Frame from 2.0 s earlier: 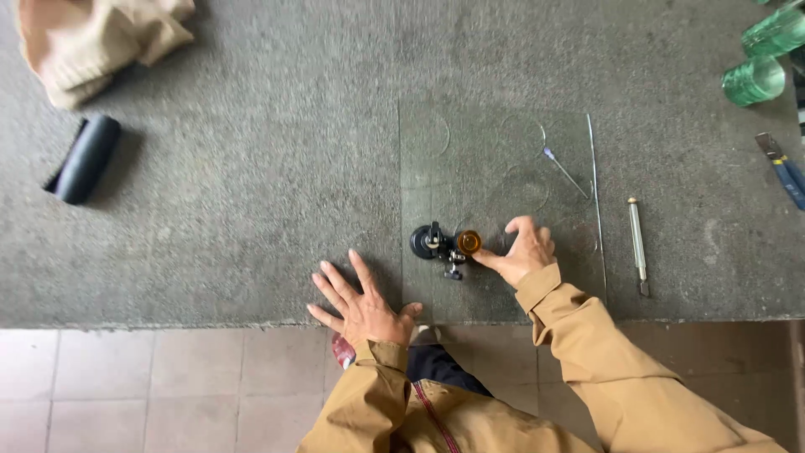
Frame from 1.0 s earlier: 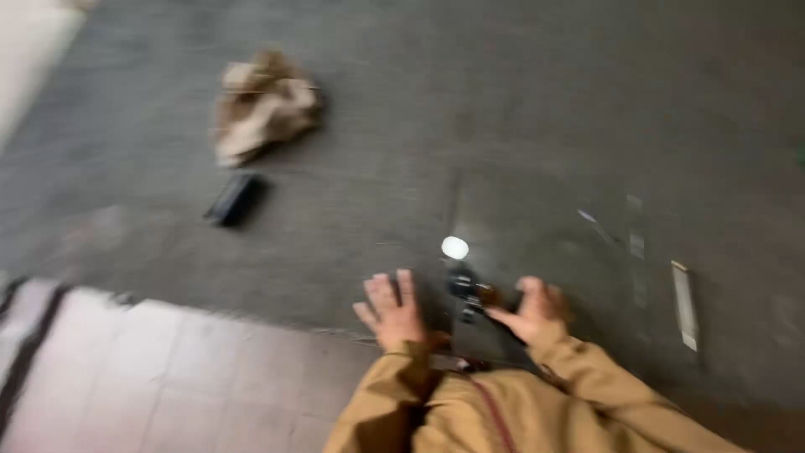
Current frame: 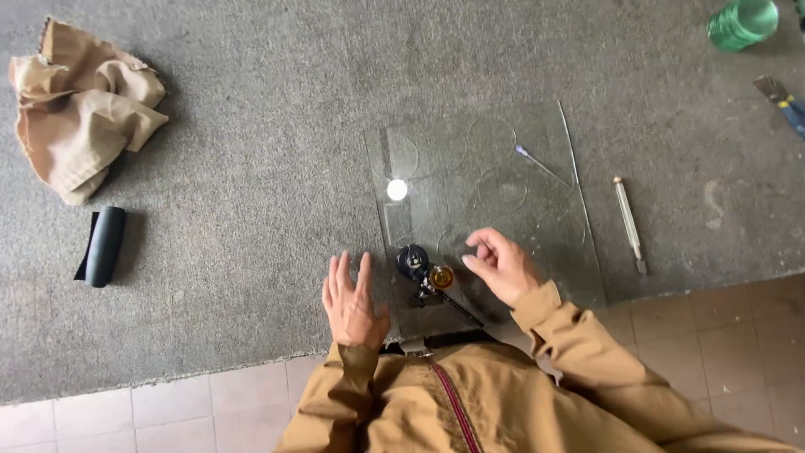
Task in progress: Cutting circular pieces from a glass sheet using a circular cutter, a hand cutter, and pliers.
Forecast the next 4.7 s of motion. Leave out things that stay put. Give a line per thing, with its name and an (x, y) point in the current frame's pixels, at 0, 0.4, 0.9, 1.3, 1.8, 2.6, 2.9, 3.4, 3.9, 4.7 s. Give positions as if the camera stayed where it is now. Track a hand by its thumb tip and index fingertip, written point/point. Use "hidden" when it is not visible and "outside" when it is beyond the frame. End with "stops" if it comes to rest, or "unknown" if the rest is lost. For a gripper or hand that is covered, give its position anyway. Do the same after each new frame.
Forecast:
black circle cutter with orange knob: (430, 276) (425, 279) (419, 279) (450, 292) (341, 294) (299, 273) (299, 274) (296, 272) (293, 268) (387, 340)
pen-style hand glass cutter with brass tip: (630, 224) (630, 224) (630, 224) (652, 209) (643, 217) (445, 286) (494, 280) (443, 294) (433, 288) (649, 220)
left hand: (388, 308)/(368, 255) (415, 288)/(413, 247) (415, 281)/(410, 253) (441, 310)/(430, 290) (346, 319)/(333, 311) (303, 289)/(274, 289) (303, 290)/(274, 289) (302, 291)/(274, 288) (299, 290)/(273, 288) (400, 364)/(379, 348)
right hand: (463, 265)/(469, 246) (407, 266)/(414, 253) (416, 267)/(423, 260) (610, 228)/(626, 224) (640, 235)/(649, 234) (456, 298)/(459, 290) (500, 297)/(504, 291) (456, 310)/(456, 301) (448, 305)/(447, 300) (656, 244)/(663, 231)

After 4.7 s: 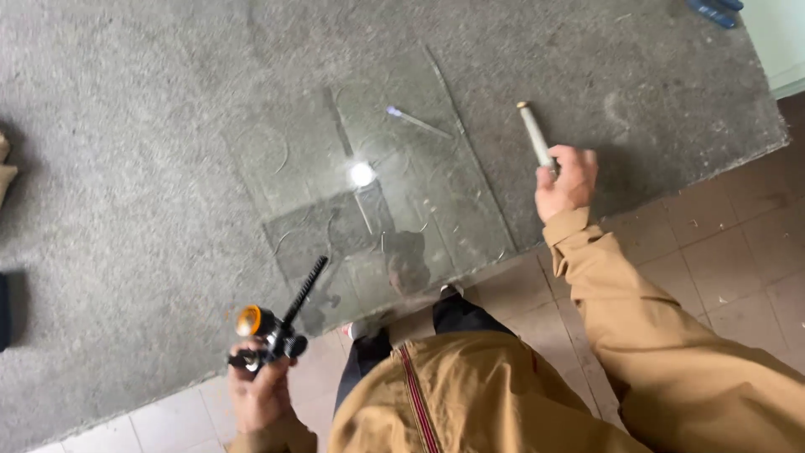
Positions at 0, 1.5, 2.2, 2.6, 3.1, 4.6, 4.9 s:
black circle cutter with orange knob: (269, 337) (435, 298) (436, 258) stops
left hand: (287, 358)/(259, 348) (429, 317)/(420, 299) (431, 268)/(409, 241) (423, 266)/(402, 241) (410, 254)/(398, 241) (408, 262)/(400, 240) (405, 255)/(401, 237)
right hand: (550, 170)/(553, 154) (500, 263)/(483, 270) (496, 244)/(492, 245) (493, 248)/(494, 239) (487, 236)/(492, 231) stops

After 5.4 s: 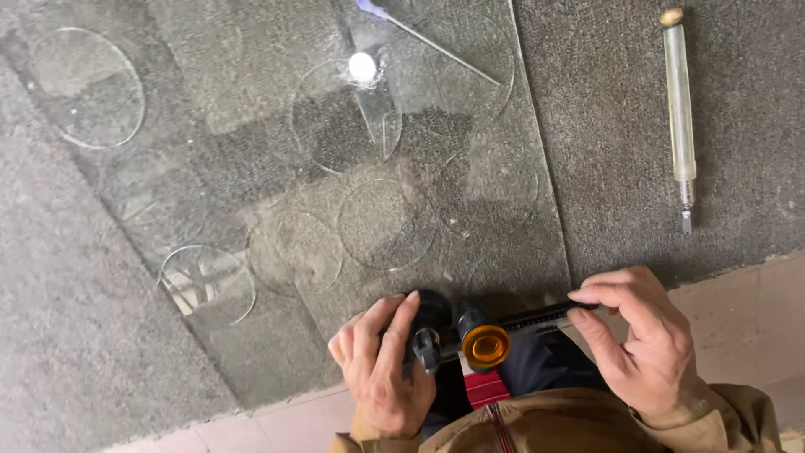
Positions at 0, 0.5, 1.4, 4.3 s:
black circle cutter with orange knob: (469, 338) (429, 363) (441, 341) (459, 353)
left hand: (410, 350)/(413, 296) (429, 356)/(417, 304) (448, 347)/(422, 300) unknown
right hand: (576, 309)/(575, 296) (429, 431)/(431, 404) (406, 328)/(440, 329) (500, 413)/(512, 431)

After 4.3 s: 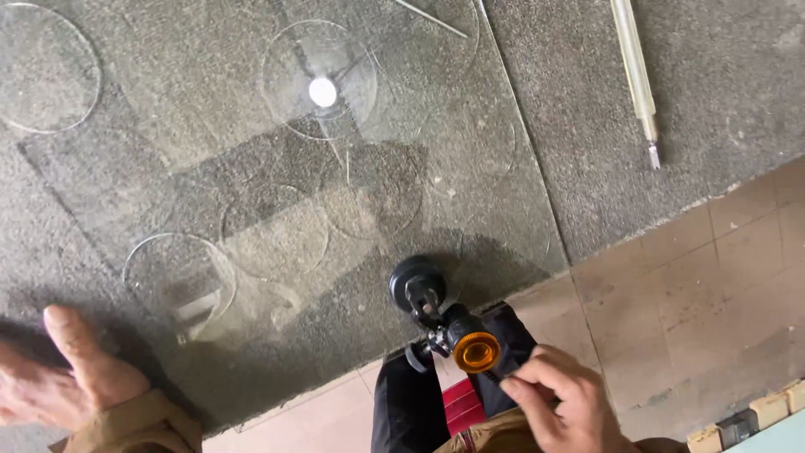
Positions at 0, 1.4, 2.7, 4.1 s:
black circle cutter with orange knob: (453, 331) (384, 325) (471, 269) (456, 313)
right hand: (504, 383)/(518, 401) (347, 326)/(297, 256) (497, 275)/(562, 222) (431, 318)/(418, 273)

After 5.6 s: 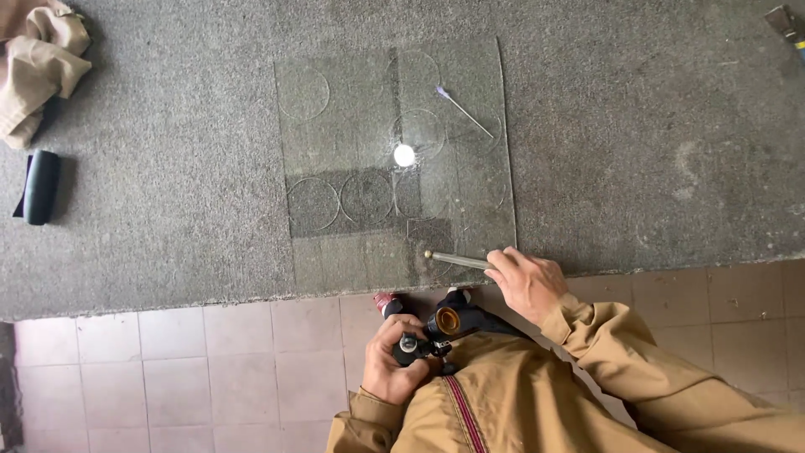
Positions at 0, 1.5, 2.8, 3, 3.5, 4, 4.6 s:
black circle cutter with orange knob: (434, 333) (390, 306) (389, 265) stops
pen-style hand glass cutter with brass tip: (475, 263) (584, 186) stops
left hand: (433, 361)/(424, 343) (376, 320)/(372, 273) (374, 271)/(364, 239) (369, 274)/(362, 239) (371, 265)/(359, 243) (377, 272)/(356, 235) (373, 270)/(349, 232)
right hand: (488, 271)/(497, 266) (429, 312)/(435, 310) (435, 264)/(437, 261) (440, 260)/(441, 255) (433, 259)/(435, 252) (436, 262)/(439, 256) (439, 264)/(443, 259)

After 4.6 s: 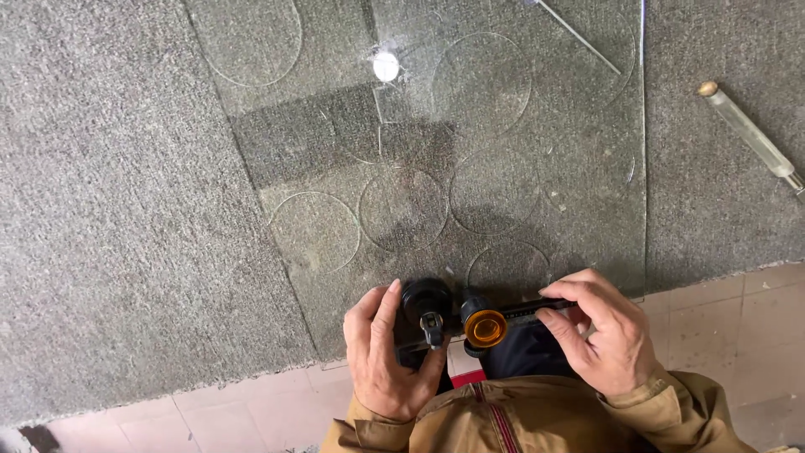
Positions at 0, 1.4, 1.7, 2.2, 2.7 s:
black circle cutter with orange knob: (470, 321) (456, 317) (465, 323) (469, 326) (455, 331)
right hand: (543, 311)/(544, 298) (536, 321)/(537, 301) (534, 312)/(543, 305) (540, 320)/(551, 310) (464, 357)/(464, 340)

